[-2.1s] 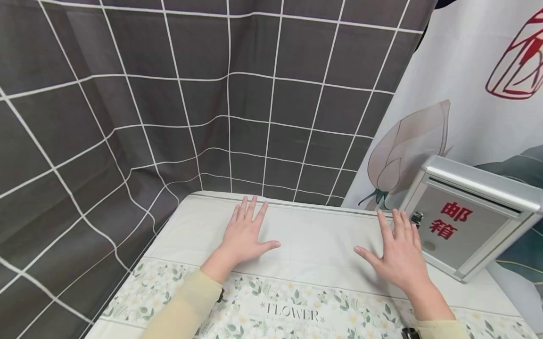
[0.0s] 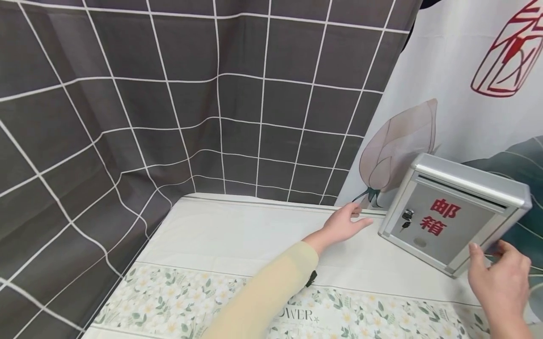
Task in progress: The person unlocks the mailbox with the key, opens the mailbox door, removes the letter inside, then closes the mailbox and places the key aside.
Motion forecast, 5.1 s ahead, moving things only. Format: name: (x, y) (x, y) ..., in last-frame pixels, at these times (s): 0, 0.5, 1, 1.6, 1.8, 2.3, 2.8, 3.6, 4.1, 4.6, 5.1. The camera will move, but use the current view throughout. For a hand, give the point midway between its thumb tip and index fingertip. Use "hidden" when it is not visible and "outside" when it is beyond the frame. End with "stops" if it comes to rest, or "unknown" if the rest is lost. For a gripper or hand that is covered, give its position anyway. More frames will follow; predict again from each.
silver metal mailbox: (446, 215) (446, 215) (446, 215) (446, 214) (446, 213) (443, 214) (438, 214) (418, 212) (393, 208) (370, 205) (347, 203)
left hand: (370, 211) (384, 206) (387, 207) (399, 211) (400, 211) (396, 211) (391, 212) (374, 207) (351, 207) (329, 205) (309, 207)
right hand: (504, 247) (506, 239) (509, 238) (509, 238) (509, 238) (504, 237) (498, 235) (474, 230) (443, 226) (416, 221) (390, 217)

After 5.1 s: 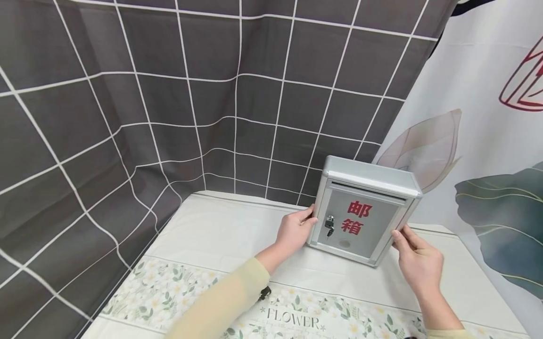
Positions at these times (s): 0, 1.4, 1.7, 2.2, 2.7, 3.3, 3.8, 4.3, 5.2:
silver metal mailbox: (360, 211) (325, 210) stops
black-headed keys on a ring: (329, 227) (329, 227) (329, 227) (329, 227) (329, 227) (329, 227) (329, 227) (329, 227) (298, 230)
left hand: (320, 212) (288, 216) stops
right hand: (404, 229) (367, 225) (367, 226) (367, 227) (367, 226) (368, 226) (355, 235) (323, 241) (302, 233)

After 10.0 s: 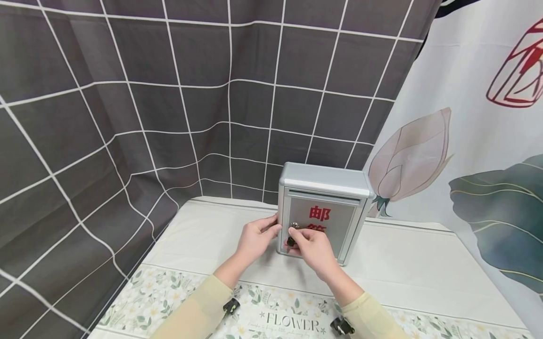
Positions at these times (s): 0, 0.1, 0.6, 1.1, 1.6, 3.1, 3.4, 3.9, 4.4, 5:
black-headed keys on a ring: (292, 237) (291, 237) (291, 238) (290, 239) (290, 241) (300, 264) (304, 270) (315, 280) (326, 288) (342, 295)
right hand: (291, 234) (291, 235) (291, 235) (291, 236) (291, 238) (299, 261) (304, 267) (315, 278) (326, 285) (344, 294)

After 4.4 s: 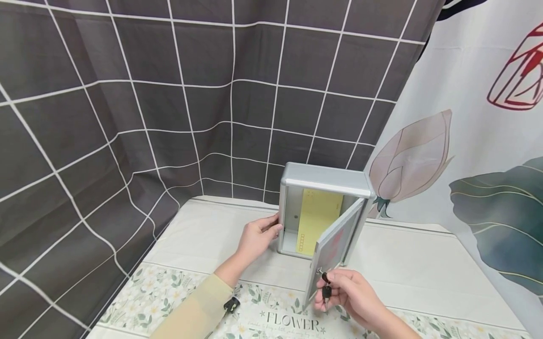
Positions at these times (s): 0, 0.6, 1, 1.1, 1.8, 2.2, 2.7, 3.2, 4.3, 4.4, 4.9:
black-headed keys on a ring: (327, 287) (343, 294) (355, 297) (356, 297) (369, 301) stops
left hand: (284, 221) (284, 221) (284, 221) (284, 221) (284, 220) (281, 217) (287, 217) (303, 225) (312, 217) (313, 217) (318, 220)
right hand: (326, 284) (344, 294) (355, 298) (357, 299) (371, 302) stops

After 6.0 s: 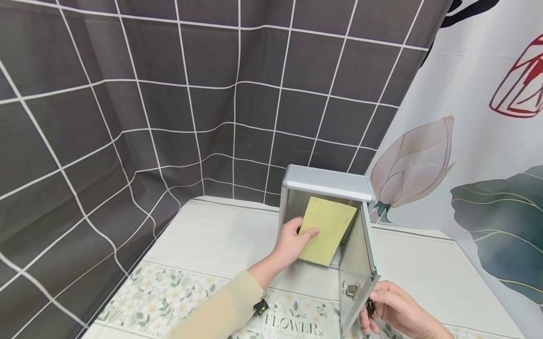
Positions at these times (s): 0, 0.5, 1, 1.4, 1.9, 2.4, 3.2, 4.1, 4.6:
yellow envelope: (325, 231) (309, 236) (284, 232) (264, 223) (237, 213) (226, 214) (221, 228) stops
left hand: (321, 229) (305, 234) (281, 230) (260, 222) (234, 211) (223, 211) (216, 222) (213, 227) (214, 227)

